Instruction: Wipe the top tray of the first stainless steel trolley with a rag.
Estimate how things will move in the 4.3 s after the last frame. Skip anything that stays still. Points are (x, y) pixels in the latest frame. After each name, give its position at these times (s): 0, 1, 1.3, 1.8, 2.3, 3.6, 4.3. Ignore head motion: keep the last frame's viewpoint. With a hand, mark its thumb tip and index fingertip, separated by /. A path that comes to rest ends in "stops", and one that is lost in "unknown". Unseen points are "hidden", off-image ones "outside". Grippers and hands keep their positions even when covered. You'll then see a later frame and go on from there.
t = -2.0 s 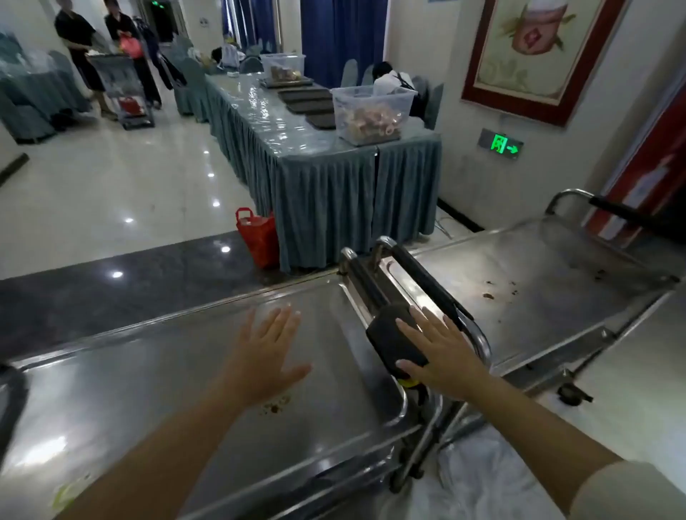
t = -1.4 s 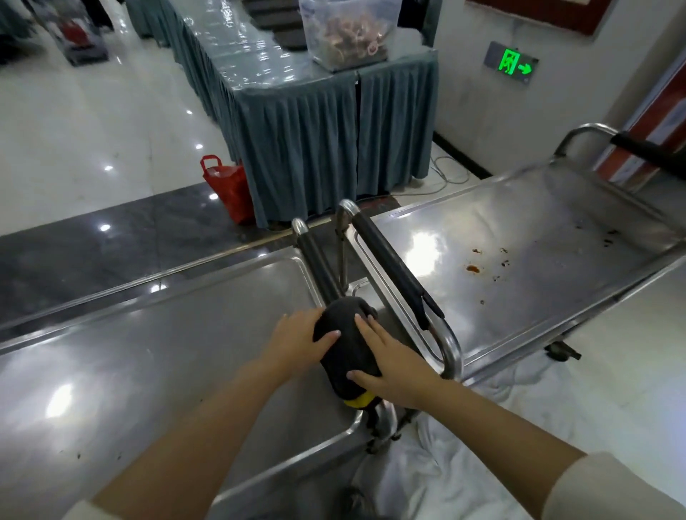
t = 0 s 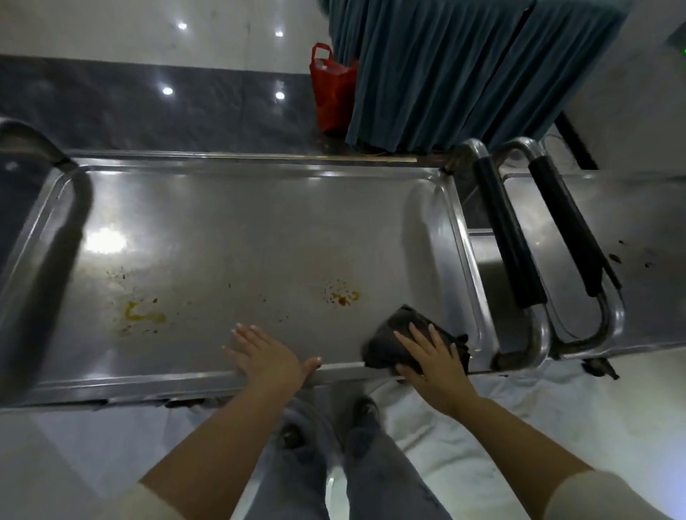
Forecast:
dark grey rag with yellow underside: (412, 341) (381, 194) (375, 233) (391, 316) (367, 334) (321, 190) (314, 317)
left hand: (322, 352)/(244, 328) (317, 353)/(245, 327) (319, 351)/(246, 326) (316, 348)/(245, 326) (286, 358)/(197, 348) (282, 347)/(197, 335) (263, 352)/(196, 342)
right hand: (399, 363)/(397, 330) (378, 185)/(371, 185) (364, 224)/(351, 230) (386, 313)/(372, 320) (340, 363)/(344, 325) (314, 208)/(296, 193) (299, 346)/(288, 308)

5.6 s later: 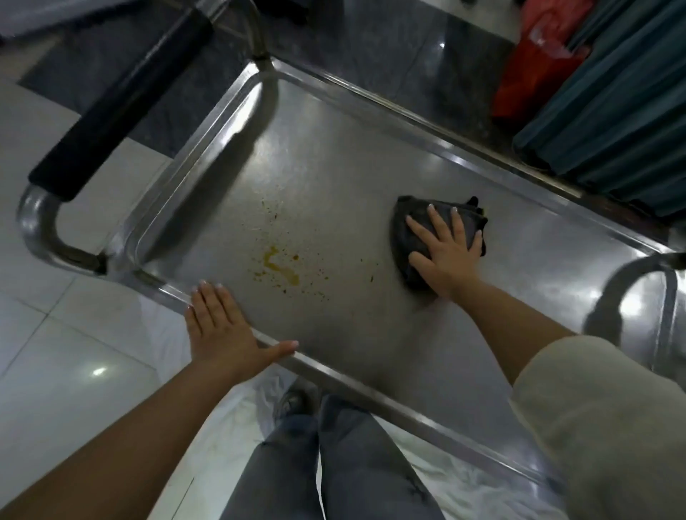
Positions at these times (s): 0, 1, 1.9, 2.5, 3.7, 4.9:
dark grey rag with yellow underside: (435, 238) (409, 264) (326, 325) (344, 217) (311, 254) (305, 154)
left hand: (301, 335)/(213, 280) (301, 337)/(215, 280) (217, 315)/(173, 229) (216, 307)/(174, 230) (220, 306)/(172, 230) (202, 280)/(168, 222)
right hand: (410, 254)/(408, 220) (386, 283)/(377, 247) (283, 340)/(308, 297) (318, 237)/(320, 201) (286, 276)/(289, 232) (280, 167)/(284, 139)

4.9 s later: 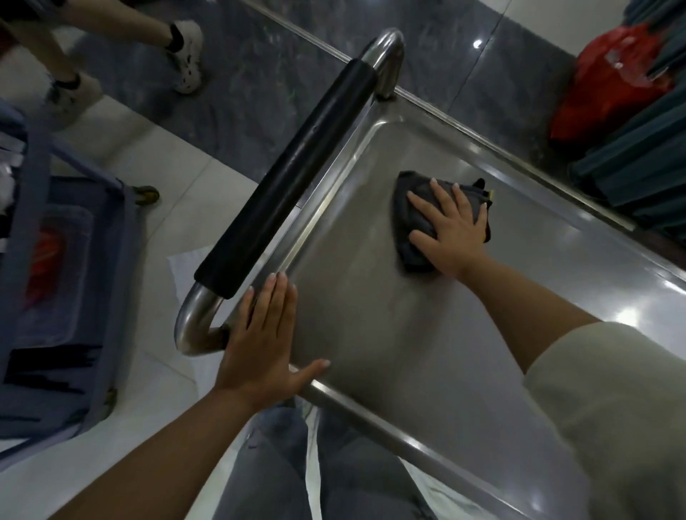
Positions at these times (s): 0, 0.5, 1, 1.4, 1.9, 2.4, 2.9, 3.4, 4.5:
dark grey rag with yellow underside: (437, 219) (399, 170) (390, 305) (352, 329) (435, 319) (429, 388) (451, 375) (616, 507) outside
left hand: (328, 359)/(287, 286) (329, 358)/(288, 285) (335, 374)/(289, 285) (330, 391)/(283, 278) (330, 404)/(287, 283) (331, 396)/(311, 295) (336, 400)/(323, 308) (466, 422)/(446, 339) (513, 486)/(487, 358)
right hand: (411, 232)/(409, 195) (376, 187)/(362, 154) (370, 329)/(356, 278) (318, 348)/(318, 296) (395, 325)/(411, 281) (384, 380)/(415, 338) (414, 380)/(431, 331) (577, 498)/(603, 454) (685, 506)/outside

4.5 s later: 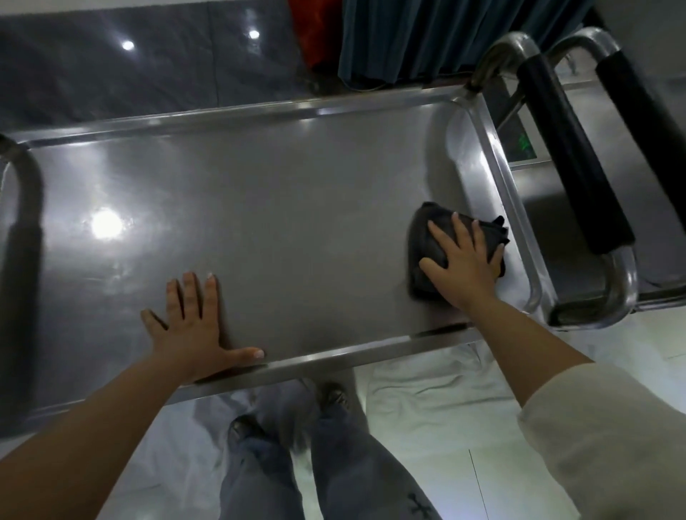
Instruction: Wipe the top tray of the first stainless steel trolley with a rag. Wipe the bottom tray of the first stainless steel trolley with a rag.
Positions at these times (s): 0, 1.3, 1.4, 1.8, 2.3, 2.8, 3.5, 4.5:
dark grey rag with yellow underside: (453, 251) (341, 391) (324, 424) (338, 478) (347, 373) (366, 348) (369, 331) (400, 324)
left hand: (265, 351)/(205, 274) (235, 437)/(223, 376) (226, 470)/(220, 402) outside/(210, 452) (290, 398)/(282, 367) (319, 338)/(313, 313) (319, 347)/(307, 313) (320, 341)/(305, 313)
right hand: (421, 261)/(430, 224) (328, 417)/(320, 367) (317, 450)/(309, 396) (336, 506)/(328, 450) (346, 395)/(337, 367) (359, 361)/(354, 335) (359, 339)/(351, 315) (379, 326)/(388, 303)

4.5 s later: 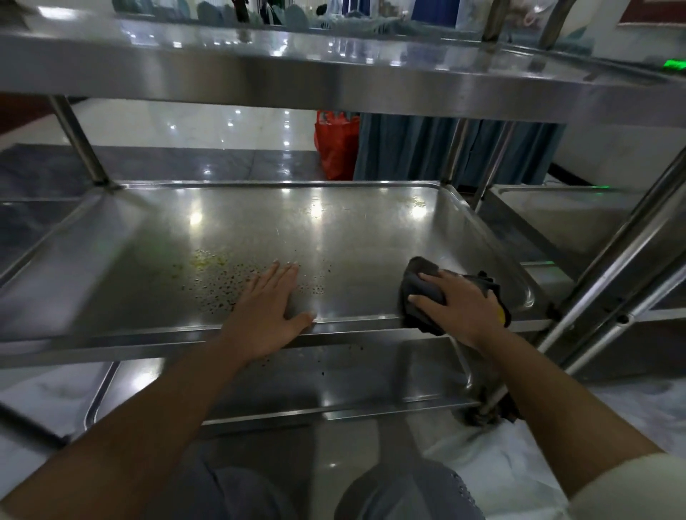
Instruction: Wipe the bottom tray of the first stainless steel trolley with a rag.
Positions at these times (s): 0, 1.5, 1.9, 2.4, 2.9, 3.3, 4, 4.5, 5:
dark grey rag with yellow underside: (446, 296) (229, 304) (126, 316) (81, 300) (138, 292) (230, 292) (338, 285) (429, 282) (398, 286)
left hand: (315, 309)/(297, 258) (68, 315)/(33, 288) (53, 315)/(28, 288) (3, 315)/outside (21, 317)/(25, 298) (76, 314)/(71, 312) (267, 291)/(252, 273) (276, 293)/(261, 271) (275, 295)/(262, 268)
right hand: (412, 292)/(422, 270) (193, 308)/(199, 287) (76, 320)/(100, 298) (42, 296)/(35, 291) (103, 289)/(104, 277) (193, 284)/(198, 270) (299, 284)/(307, 264) (401, 270)/(405, 256) (378, 285)/(370, 265)

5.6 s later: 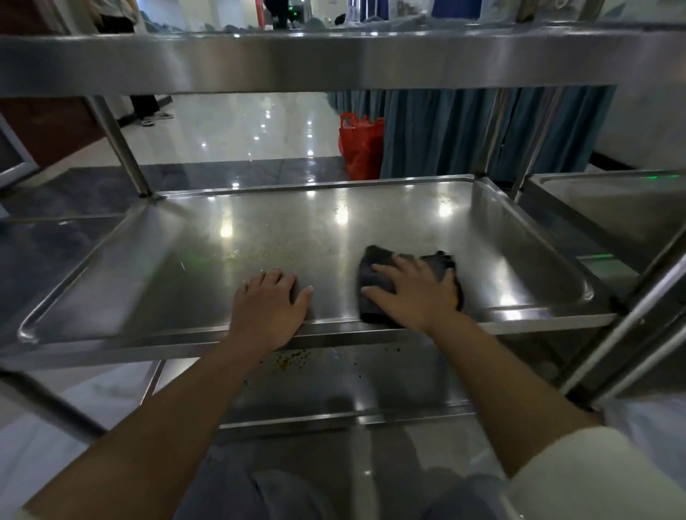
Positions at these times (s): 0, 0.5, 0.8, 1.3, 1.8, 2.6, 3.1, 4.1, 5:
dark grey rag with yellow underside: (405, 285) (370, 290) (237, 293) (259, 302) (176, 296) hidden hidden outside outside
left hand: (308, 286)/(294, 285) (166, 298)/(166, 305) (160, 298)/(161, 309) (169, 297)/(162, 302) (133, 324)/(160, 248) unknown
right hand: (364, 287)/(373, 261) (330, 289)/(345, 266) (179, 303)/(207, 275) (231, 351)/(238, 286) (173, 341)/(161, 278) unknown

